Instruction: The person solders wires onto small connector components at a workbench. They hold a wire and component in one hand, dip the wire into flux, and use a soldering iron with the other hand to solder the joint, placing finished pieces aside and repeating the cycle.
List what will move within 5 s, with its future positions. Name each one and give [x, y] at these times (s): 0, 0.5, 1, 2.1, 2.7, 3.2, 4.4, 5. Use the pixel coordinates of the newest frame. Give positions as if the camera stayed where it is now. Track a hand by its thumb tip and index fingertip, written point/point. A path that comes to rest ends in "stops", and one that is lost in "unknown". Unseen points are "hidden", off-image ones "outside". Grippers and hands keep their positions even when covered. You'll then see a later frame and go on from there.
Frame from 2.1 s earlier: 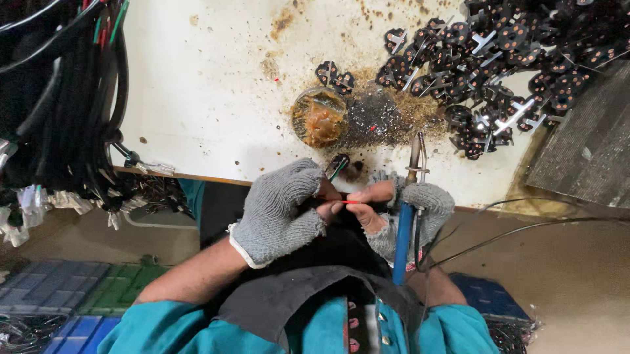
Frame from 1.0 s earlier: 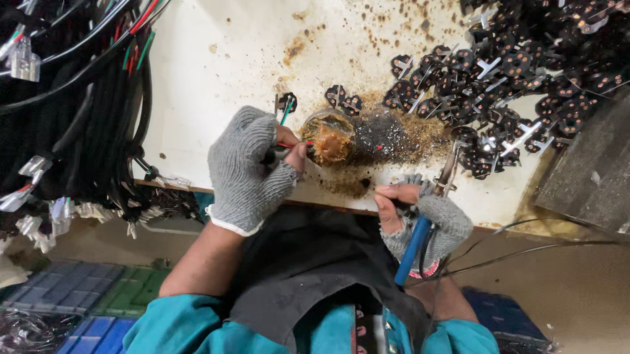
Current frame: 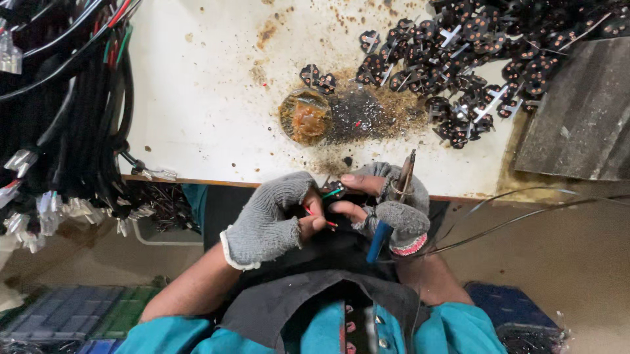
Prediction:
blue-handled soldering iron: [393, 206] [362, 196] [366, 197] [368, 235] stops
black cable with red and green wires and attached connector: [298, 206] [297, 191] [296, 193] stops
left hand: [321, 226]/[314, 222] [314, 200]/[309, 185] [314, 194]/[314, 177] [323, 189]/[318, 178] stops
right hand: [338, 204]/[349, 180] [336, 183]/[342, 184] [334, 185]/[346, 188] [359, 226]/[356, 220] [359, 229]/[357, 220] [363, 231]/[360, 218] [362, 223]/[357, 219] [363, 228]/[357, 221]

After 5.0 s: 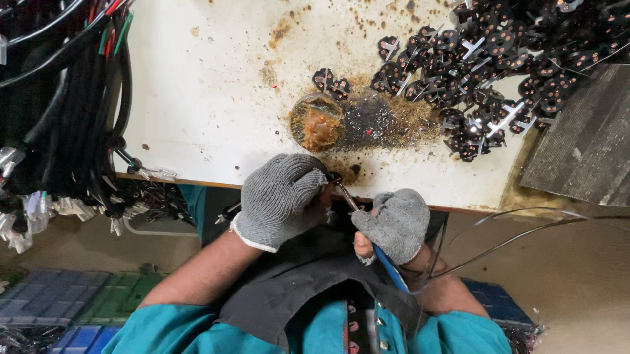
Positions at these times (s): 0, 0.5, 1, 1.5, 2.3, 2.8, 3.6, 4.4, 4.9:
blue-handled soldering iron: [370, 236] [405, 218] [449, 136] [394, 196] [378, 202] [390, 201] [385, 189] [390, 200] [390, 192]
black cable with red and green wires and attached connector: [293, 194] [292, 193] [292, 191] [292, 192] [292, 186] [290, 187] [257, 158] hidden hidden
small round black connector: hidden hidden hidden hidden [366, 162] [361, 167] [358, 169] stops
left hand: [325, 195]/[322, 180] [325, 194]/[321, 182] [329, 183]/[322, 182] [326, 191]/[322, 182] [328, 180]/[320, 179] [320, 187]/[324, 178] [287, 143]/[280, 125] [297, 195]/[290, 193] [311, 201]/[311, 192]
right hand: [361, 229]/[356, 222] [371, 217]/[378, 199] [429, 117]/[427, 100] [370, 179]/[370, 171] [362, 181]/[364, 169] [374, 180]/[372, 168] [361, 171]/[362, 160] [355, 182]/[366, 178] [351, 180]/[367, 172]

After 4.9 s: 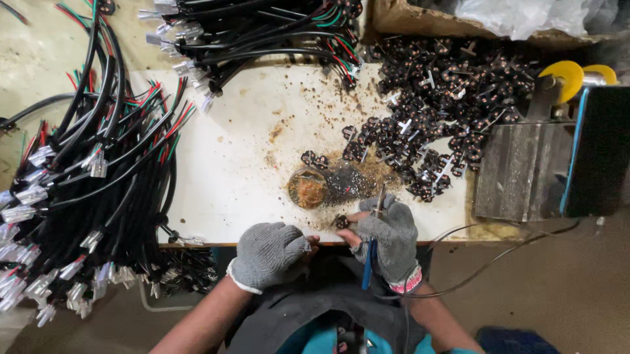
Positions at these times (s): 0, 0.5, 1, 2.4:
blue-handled soldering iron: [374, 236] [379, 227] [375, 233] [354, 251]
left hand: [311, 253]/[310, 244] [312, 234]/[306, 227] [311, 233]/[305, 226] [352, 257]/[353, 247]
right hand: [341, 231]/[353, 222] [340, 226]/[358, 203] [347, 250]/[361, 204] [410, 175]/[415, 168]

